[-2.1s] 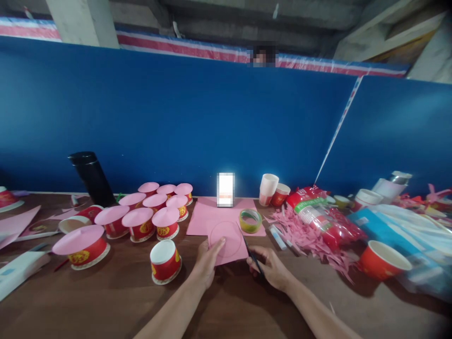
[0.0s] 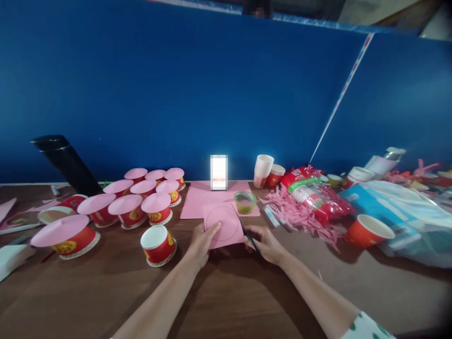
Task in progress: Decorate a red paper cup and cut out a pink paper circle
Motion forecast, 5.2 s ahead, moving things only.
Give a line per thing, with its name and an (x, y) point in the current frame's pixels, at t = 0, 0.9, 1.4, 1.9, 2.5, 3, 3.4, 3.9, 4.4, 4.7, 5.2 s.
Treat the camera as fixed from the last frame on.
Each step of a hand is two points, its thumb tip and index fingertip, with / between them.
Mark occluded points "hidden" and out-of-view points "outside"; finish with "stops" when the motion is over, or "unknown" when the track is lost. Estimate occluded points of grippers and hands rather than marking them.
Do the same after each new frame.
pink paper square with drawn circle: (223, 224) (224, 224) (223, 225) (224, 225) (229, 216) stops
black-handled scissors: (249, 236) (249, 237) (250, 237) (249, 237) (251, 232) (251, 231) (250, 229) stops
left hand: (223, 221)/(224, 221) (223, 222)/(224, 222) (223, 223)/(224, 223) (222, 222)/(223, 222) (218, 221)/(224, 216) (223, 224)/(224, 217) (225, 226)/(223, 219) (224, 226)/(222, 219) (224, 226)/(224, 222) (225, 227)/(224, 222) (231, 233)/(222, 214)

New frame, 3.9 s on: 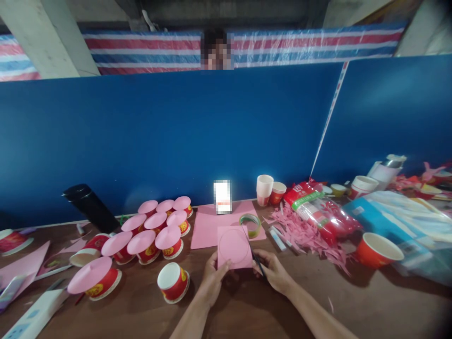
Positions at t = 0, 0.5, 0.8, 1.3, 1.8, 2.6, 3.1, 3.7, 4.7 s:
pink paper square with drawn circle: (234, 247) (234, 247) (234, 247) (234, 246) (236, 242) (226, 235) stops
black-handled scissors: (256, 259) (257, 259) (256, 259) (256, 258) (258, 257) (247, 252) stops
left hand: (231, 259)/(229, 250) (231, 260)/(231, 253) (231, 260)/(231, 253) (238, 266)/(228, 245) (245, 261)/(241, 247) (229, 239)/(224, 234) (233, 243)/(226, 234) (231, 241)/(225, 236) (230, 241)/(224, 236)
right hand: (251, 264)/(246, 258) (251, 265)/(246, 258) (251, 265)/(246, 258) (250, 264)/(246, 257) (253, 259)/(249, 256) (241, 254)/(241, 253) (243, 256)/(239, 250) stops

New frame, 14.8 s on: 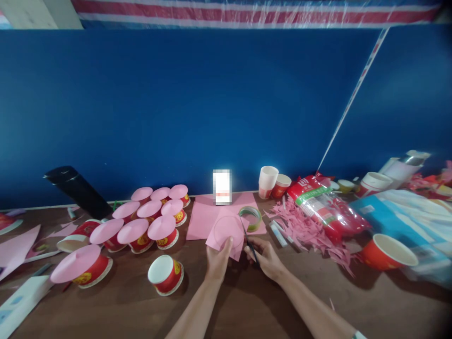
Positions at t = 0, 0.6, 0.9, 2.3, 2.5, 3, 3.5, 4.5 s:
left hand: (233, 239)/(228, 230) (231, 237)/(226, 228) (232, 237)/(227, 228) (231, 238)/(225, 227) (232, 238)/(226, 227) (234, 240)/(227, 227) (235, 241)/(232, 232) (238, 243)/(239, 238)

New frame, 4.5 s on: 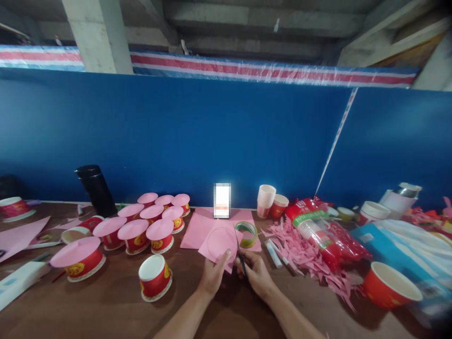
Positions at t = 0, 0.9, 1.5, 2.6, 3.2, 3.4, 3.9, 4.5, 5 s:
left hand: (230, 250)/(233, 247) (231, 250)/(232, 247) (232, 251)/(230, 243) (234, 252)/(235, 254) (232, 250)/(232, 246) (232, 250)/(232, 247) (231, 250)/(233, 259) stops

